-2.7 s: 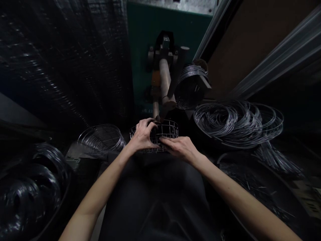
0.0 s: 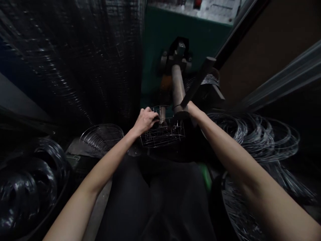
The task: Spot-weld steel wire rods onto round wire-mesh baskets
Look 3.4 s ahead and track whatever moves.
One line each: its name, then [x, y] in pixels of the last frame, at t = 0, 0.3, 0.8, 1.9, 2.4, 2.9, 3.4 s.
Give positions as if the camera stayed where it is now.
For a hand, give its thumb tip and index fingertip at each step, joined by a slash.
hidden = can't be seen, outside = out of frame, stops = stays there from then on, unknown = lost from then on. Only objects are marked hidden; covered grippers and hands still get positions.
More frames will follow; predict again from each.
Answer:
round wire-mesh basket: [161, 133] [161, 165] [102, 186] [101, 144] [106, 140] stops
oval wire basket frame: [163, 123] [159, 131] [156, 150] [162, 203] [161, 186] [165, 190] [170, 194]
steel wire ring: hidden hidden hidden hidden [201, 92] [211, 106] [178, 180]
left hand: [158, 120]/[158, 119] [151, 153]/[152, 154] [75, 168]/[77, 165] [118, 149]/[118, 144] [140, 166]/[141, 161] [141, 166]/[139, 157] [145, 176]/[142, 158]
right hand: [177, 108]/[174, 108] [176, 117]/[173, 117] [169, 143]/[166, 144] [198, 180]/[191, 184] [212, 80]/[210, 77] [237, 104]/[226, 104] [220, 189]/[224, 183]

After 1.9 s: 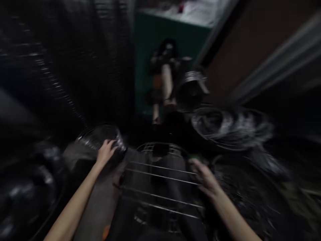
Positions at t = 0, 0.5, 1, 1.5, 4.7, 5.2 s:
oval wire basket frame: [160, 187] [160, 173] [163, 176] [167, 176] stops
steel wire ring: hidden [190, 89] [198, 101] [173, 164] [166, 176] [167, 176]
left hand: [119, 145]/[118, 141] [140, 158]/[140, 154] [141, 157]/[139, 150] [145, 162]/[142, 149] unknown
right hand: [190, 165]/[185, 170] [199, 78]/[197, 76] [219, 98]/[211, 98] [207, 168]/[211, 164] [181, 211]/[174, 209] [200, 172]/[192, 170]

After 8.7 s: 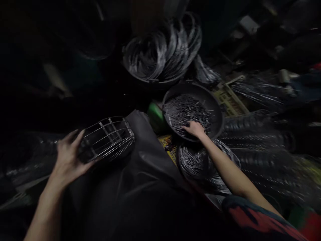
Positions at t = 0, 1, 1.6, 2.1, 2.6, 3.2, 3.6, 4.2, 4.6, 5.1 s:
oval wire basket frame: [107, 139] [105, 144] [80, 134] [75, 125] [72, 117] [69, 120] [69, 113] [62, 109] [63, 107] [69, 105]
short steel wire rod: hidden [107, 147] [74, 133] [68, 122] [61, 114] [58, 114] hidden hidden hidden hidden
left hand: [103, 155]/[84, 130] [102, 162]/[94, 140] [83, 150]/[63, 129] [79, 142]/[56, 119] [74, 135]/[48, 110] [70, 137]/[41, 109] [66, 128]/[38, 99] [62, 122]/[31, 96] [62, 118]/[29, 91] [58, 131]/[1, 113]
right hand: [184, 124]/[188, 124] [108, 152]/[105, 146] [85, 144]/[79, 144] [82, 135]/[75, 135] [77, 127]/[68, 127] [68, 127]/[64, 125] [64, 116]/[61, 113] [71, 102]/[72, 102] [66, 97]/[68, 97] [126, 129]/[130, 131]

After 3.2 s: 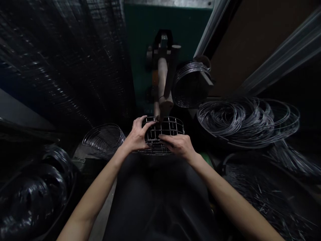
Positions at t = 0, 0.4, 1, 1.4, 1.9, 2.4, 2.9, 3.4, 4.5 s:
oval wire basket frame: [161, 135] [161, 130] [159, 126] [159, 125] [158, 124] [159, 147] [164, 159] stops
short steel wire rod: hidden hidden hidden hidden hidden [168, 156] [209, 166] [194, 161] hidden
left hand: [151, 144]/[154, 122] [150, 137]/[153, 116] [150, 132]/[151, 113] [151, 129]/[151, 110] [144, 135]/[130, 113] [151, 159]/[148, 132] [145, 162]/[135, 144] [145, 159]/[136, 142] [144, 158]/[137, 141]
right hand: [162, 140]/[158, 137] [160, 132]/[158, 129] [169, 126]/[167, 125] [168, 122]/[166, 121] [188, 163]/[188, 168] [175, 163]/[174, 160] [209, 167]/[209, 166] [194, 160]/[195, 161] [192, 160]/[196, 163]

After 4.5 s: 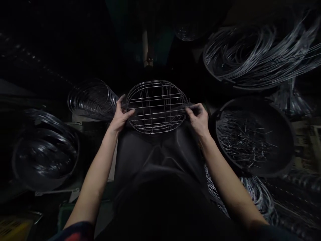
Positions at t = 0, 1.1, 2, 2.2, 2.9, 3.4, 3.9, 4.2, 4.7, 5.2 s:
oval wire basket frame: [156, 107] [154, 101] [149, 82] [148, 80] [148, 77] [145, 76] [158, 107] [157, 113] [158, 114] [160, 101]
short steel wire rod: hidden [160, 95] [149, 75] [148, 71] hidden hidden hidden hidden hidden hidden
left hand: [133, 111]/[124, 94] [147, 116]/[148, 92] [144, 101]/[137, 73] [143, 97]/[136, 67] [140, 85]/[133, 55] [140, 85]/[132, 53] [129, 108]/[123, 85] [132, 112]/[126, 96] [132, 115]/[126, 96] [137, 115]/[127, 81]
right hand: [186, 106]/[190, 109] [158, 112]/[155, 104] [159, 91]/[148, 87] [157, 87]/[148, 83] [151, 74]/[146, 70] [156, 72]/[153, 72] [201, 100]/[197, 96] [191, 124]/[192, 115] [190, 120]/[193, 105] [188, 117]/[195, 92]

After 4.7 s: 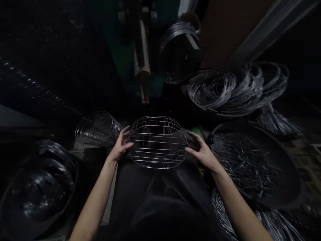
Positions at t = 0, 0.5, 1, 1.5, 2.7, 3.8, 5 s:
oval wire basket frame: [157, 142] [157, 131] [155, 123] [154, 110] [149, 106] hidden [151, 129]
left hand: [134, 143]/[130, 127] [139, 143]/[131, 117] [141, 138]/[134, 114] [142, 120]/[136, 96] [138, 111]/[131, 85] unknown
right hand: [185, 147]/[186, 132] [183, 144]/[187, 122] [178, 131]/[180, 111] [174, 120]/[175, 102] [168, 120]/[169, 101] [211, 151]/[212, 148] unknown

